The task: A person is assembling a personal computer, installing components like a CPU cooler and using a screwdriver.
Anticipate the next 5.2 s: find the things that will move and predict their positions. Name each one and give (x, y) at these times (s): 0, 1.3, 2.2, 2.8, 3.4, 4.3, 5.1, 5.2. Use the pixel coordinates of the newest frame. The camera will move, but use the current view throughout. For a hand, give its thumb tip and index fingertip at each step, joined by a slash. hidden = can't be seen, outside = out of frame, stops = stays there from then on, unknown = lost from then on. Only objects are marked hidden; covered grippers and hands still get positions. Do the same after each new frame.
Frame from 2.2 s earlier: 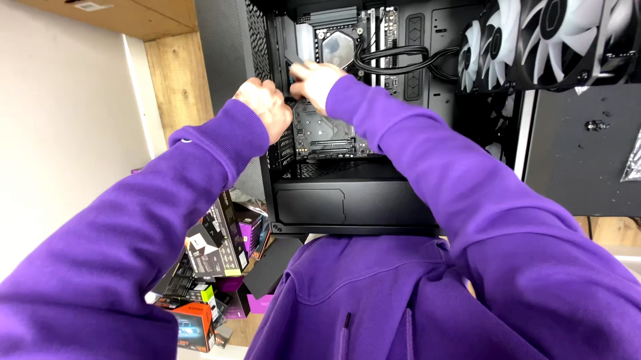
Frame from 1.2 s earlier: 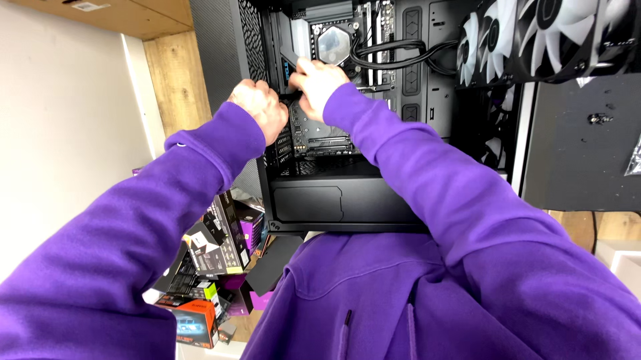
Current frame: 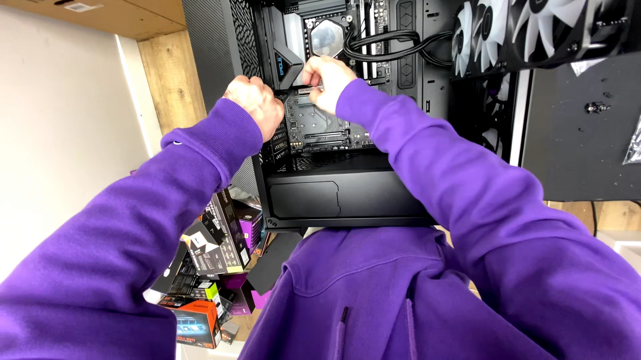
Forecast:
black and orange screwdriver: (283, 93) hidden (282, 100) hidden hidden (267, 220) (320, 236) (343, 246)
left hand: (270, 110)/(264, 114) (267, 112)/(261, 118) (266, 111)/(265, 115) (264, 105)/(254, 101) (266, 109)/(259, 101) (249, 243)/(249, 223) (296, 257)/(301, 232) (315, 264)/(321, 239)
right hand: (319, 92)/(306, 85) (282, 86)/(275, 86) (602, 226)/(600, 228) (441, 259)/(442, 254) (464, 264)/(464, 267) (569, 107)/(575, 109) (559, 212)/(553, 194) (491, 217)/(484, 207)

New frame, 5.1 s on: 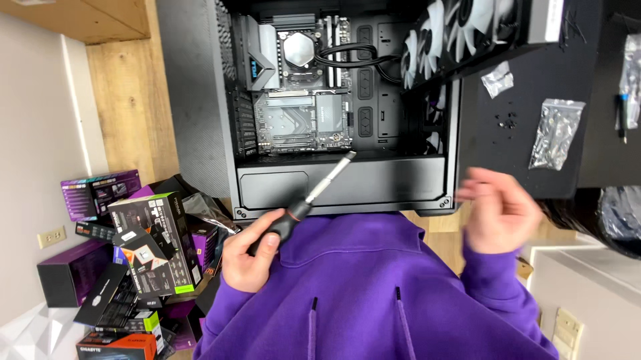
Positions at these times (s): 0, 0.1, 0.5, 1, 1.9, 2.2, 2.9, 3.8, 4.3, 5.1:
black and orange screwdriver: (294, 214) (317, 220) (336, 228) (341, 237) (197, 97) (206, 8) outside outside outside (243, 3)
small black screw: hidden hidden (414, 195) (422, 206) (235, 28) outside hidden hidden hidden hidden
left hand: (271, 233)/(275, 211) (291, 237)/(296, 214) (308, 244)/(316, 221) (314, 250)/(323, 228) (175, 122)/(174, 105) (193, 29)/outside outside outside (246, 7)/(243, 8) outside
right hand: (489, 185)/(484, 169) (440, 186)/(435, 179) (420, 196)/(415, 188) (423, 201)/(416, 198) (470, 123)/(479, 110) (437, 126)/(462, 103) (438, 120)/(463, 103) (440, 123)/(464, 107) (441, 124)/(463, 104) (436, 136)/(449, 136)

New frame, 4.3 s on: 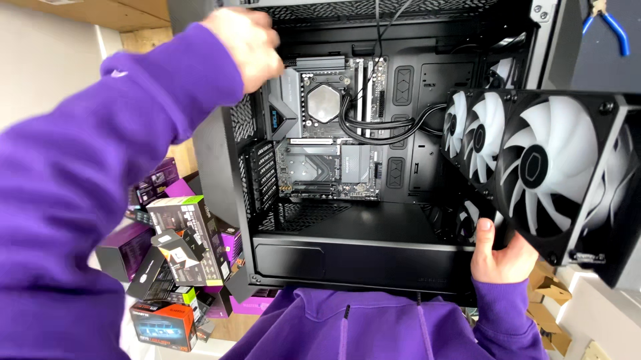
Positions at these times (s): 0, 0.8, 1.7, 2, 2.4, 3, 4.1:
left hand: (263, 65)/(260, 61) (250, 60)/(258, 47) (244, 57)/(262, 43) (246, 57)/(262, 43) (248, 61)/(257, 39) (250, 53)/(251, 47) (258, 62)/(265, 33)
right hand: (487, 220)/(521, 196) (480, 218)/(496, 216) (486, 217)/(512, 203) (488, 216)/(516, 202) (488, 213)/(520, 197) (488, 214)/(517, 200) (493, 216)/(527, 202)

